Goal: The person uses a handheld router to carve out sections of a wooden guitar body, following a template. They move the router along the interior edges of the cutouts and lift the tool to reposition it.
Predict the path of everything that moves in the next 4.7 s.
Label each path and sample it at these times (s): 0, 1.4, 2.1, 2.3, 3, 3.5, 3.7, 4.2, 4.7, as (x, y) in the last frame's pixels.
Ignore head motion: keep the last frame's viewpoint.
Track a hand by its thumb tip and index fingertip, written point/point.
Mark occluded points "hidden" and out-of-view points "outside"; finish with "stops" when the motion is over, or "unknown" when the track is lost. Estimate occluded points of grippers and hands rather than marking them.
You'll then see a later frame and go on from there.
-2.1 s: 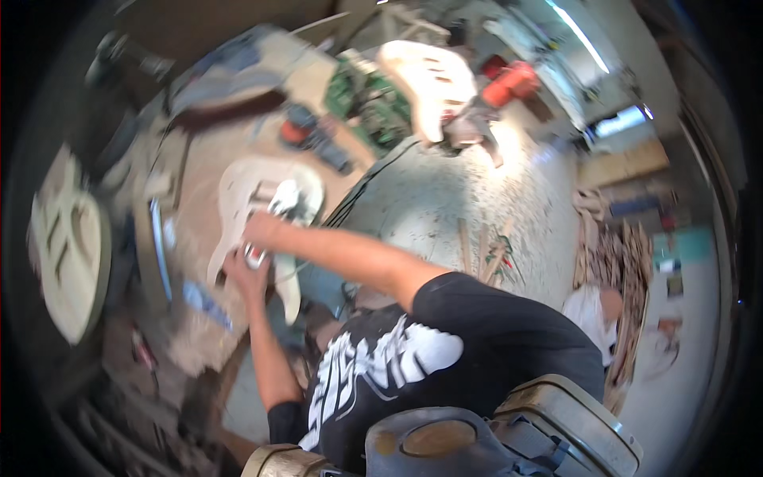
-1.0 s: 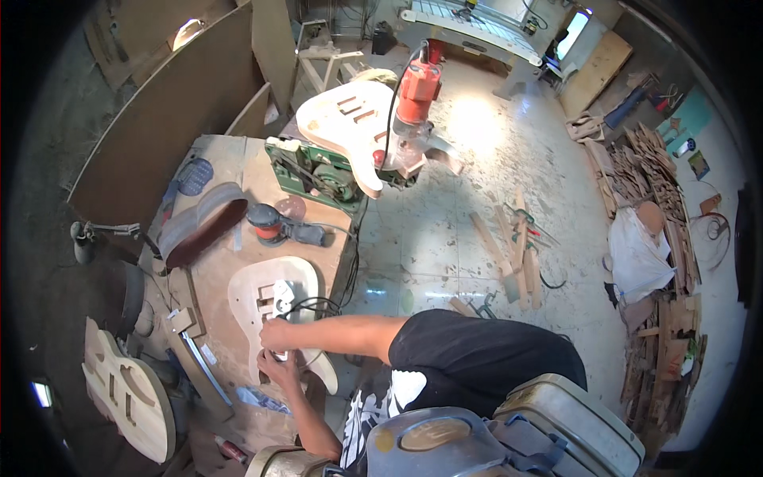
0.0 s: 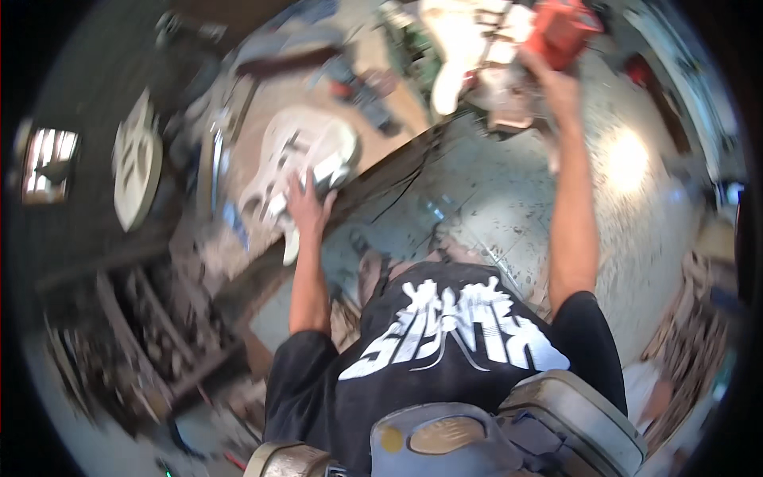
red handheld router: (542, 54) (534, 54) (519, 47) (518, 44) (508, 42) (517, 42) (507, 40) stops
white power strip: (303, 191) (272, 149) (281, 145) stops
left hand: (335, 193)/(308, 167) (267, 143)/(270, 153) (453, 99)/(436, 60) (464, 87)/(437, 45) (550, 3)/outside (523, 26)/outside (456, 92)/(445, 63) (455, 86)/(447, 65) (453, 89)/(446, 70)
right hand: (520, 48)/(530, 46) (510, 50)/(521, 40) (499, 54)/(510, 32) (500, 54)/(508, 30) (493, 54)/(508, 30) (499, 55)/(506, 28) (496, 53)/(505, 27) (497, 47)/(505, 27) (496, 45)/(504, 25)

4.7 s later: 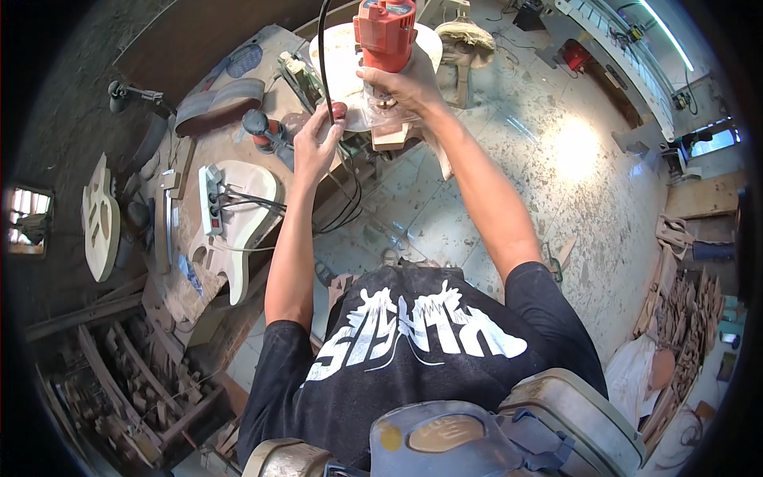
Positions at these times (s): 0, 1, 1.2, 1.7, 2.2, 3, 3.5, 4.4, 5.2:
red handheld router: (386, 61) (396, 60) (399, 58) (404, 60) (408, 67) (426, 84) (428, 91) (427, 81) (425, 66)
left hand: (340, 123)/(334, 106) (350, 124)/(341, 103) (353, 124)/(343, 103) (357, 123)/(347, 103) (359, 128)/(346, 105) (370, 145)/(357, 113) (372, 152)/(359, 115) (368, 135)/(356, 109) (366, 120)/(352, 102)
right hand: (360, 72)/(371, 50) (370, 70)/(381, 48) (373, 69)/(384, 47) (377, 69)/(386, 49) (378, 75)/(389, 64) (389, 92)/(402, 81) (392, 97)/(407, 87) (393, 85)/(406, 74) (391, 72)/(405, 61)

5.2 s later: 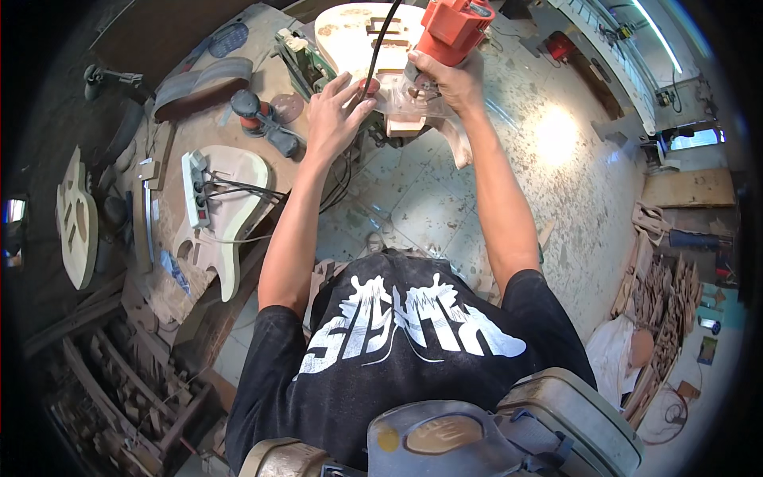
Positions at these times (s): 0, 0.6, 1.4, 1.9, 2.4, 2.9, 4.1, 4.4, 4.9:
red handheld router: (441, 54) (425, 50) (406, 47) (395, 46) (397, 49) (400, 55) (405, 46) (420, 44) (432, 48)
left hand: (373, 104)/(356, 84) (363, 102)/(350, 82) (352, 106)/(341, 82) (346, 109)/(332, 85) (348, 120)/(333, 86) (351, 126)/(337, 84) (356, 116)/(336, 81) (367, 114)/(347, 81) (374, 111)/(351, 81)
right hand: (411, 57)/(423, 47) (396, 54)/(407, 45) (377, 53)/(390, 43) (366, 54)/(382, 40) (369, 58)/(383, 46) (371, 65)/(384, 48) (376, 52)/(389, 40) (391, 51)/(403, 42) (402, 52)/(412, 40)

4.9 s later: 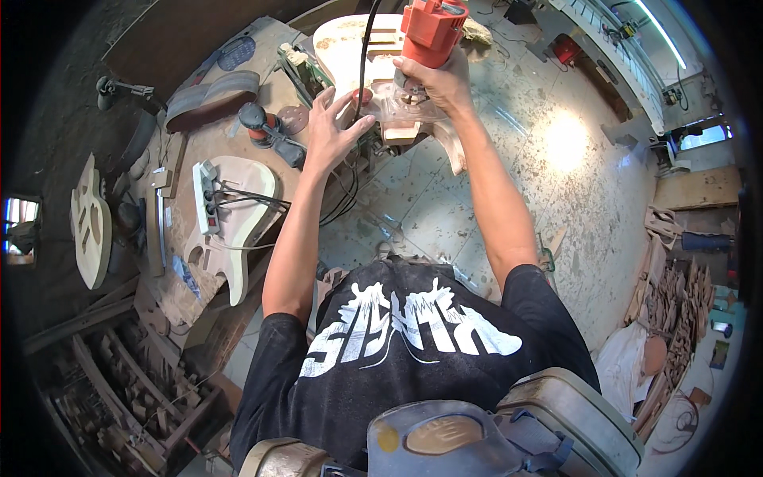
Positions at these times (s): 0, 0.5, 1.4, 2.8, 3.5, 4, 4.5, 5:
red handheld router: (426, 56) (409, 53) (391, 53) (443, 27) (479, 41) (491, 43) (557, 73) (557, 85)
left hand: (374, 121)/(352, 93) (362, 121)/(344, 93) (349, 126)/(334, 92) (358, 137)/(346, 101) (353, 134)/(331, 109) (368, 130)/(371, 109) (406, 108)/(408, 105) (411, 94)/(405, 94)
right hand: (394, 62)/(405, 50) (380, 61)/(393, 51) (361, 68)/(377, 49) (416, 28)/(423, 16) (449, 30)/(463, 1) (458, 34)/(474, 19) (524, 56)/(540, 54) (523, 72)/(538, 68)

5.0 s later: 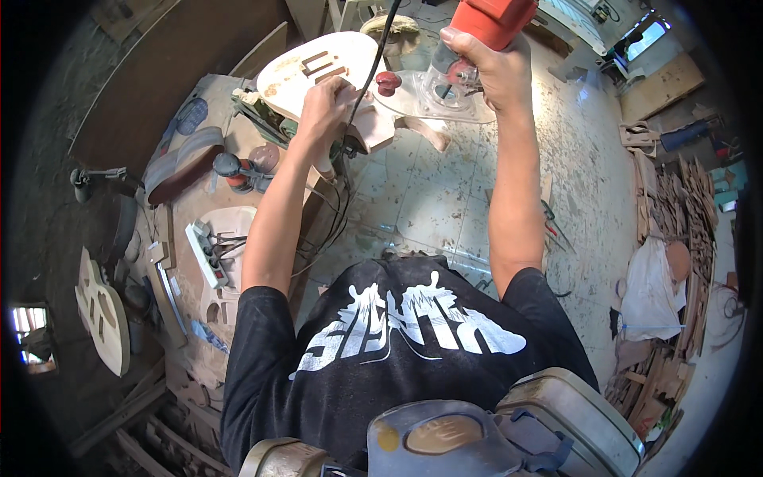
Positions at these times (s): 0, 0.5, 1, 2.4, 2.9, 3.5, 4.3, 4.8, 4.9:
red handheld router: (479, 33) (479, 39) (417, 72) (463, 82) (409, 75) (395, 81) (394, 80) (387, 75) (386, 75)
left hand: (362, 96)/(357, 98) (361, 103)/(360, 98) (341, 124)/(347, 116) (336, 178)/(333, 173) (275, 141)/(265, 140) (363, 152)/(350, 113) (360, 149)/(347, 100) (354, 141)/(336, 95) (352, 139)/(334, 94)
right hand: (447, 34)/(459, 27) (443, 40)/(459, 31) (384, 79)/(403, 65) (429, 89)/(446, 76) (380, 83)/(393, 68) (369, 88)/(380, 77) (368, 87)/(380, 71) (362, 83)/(374, 67) (359, 82)/(371, 67)

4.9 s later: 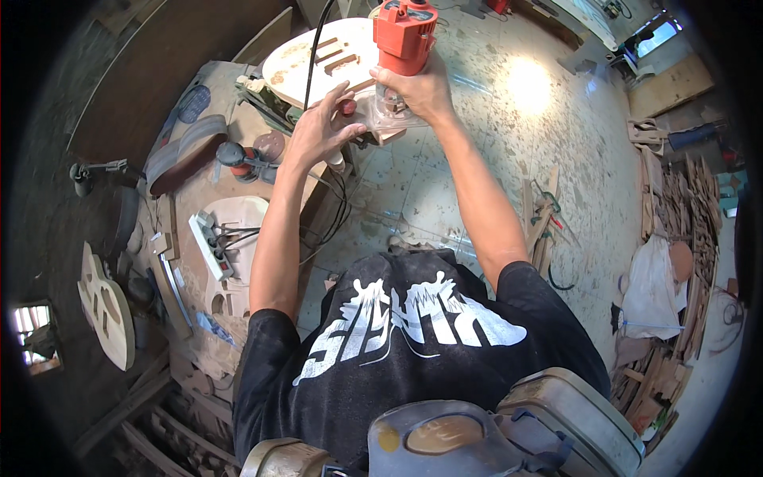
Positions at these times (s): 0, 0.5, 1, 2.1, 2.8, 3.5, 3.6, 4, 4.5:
red handheld router: (401, 64) (394, 56) (386, 54) (361, 60) (370, 72) (365, 65) (364, 64) (363, 61) (369, 57)
left hand: (363, 129)/(345, 82) (360, 121)/(339, 77) (354, 118)/(333, 75) (336, 128)/(309, 85) (345, 143)/(316, 95) (339, 135)/(311, 90) (339, 134)/(310, 89) (337, 129)/(309, 86) (344, 126)/(316, 83)
right hand: (373, 71)/(386, 56) (366, 62)/(379, 48) (356, 65)/(373, 40) (333, 76)/(351, 47) (344, 84)/(356, 65) (338, 76)/(351, 64) (337, 74)/(349, 63) (334, 75)/(351, 47) (343, 68)/(355, 52)

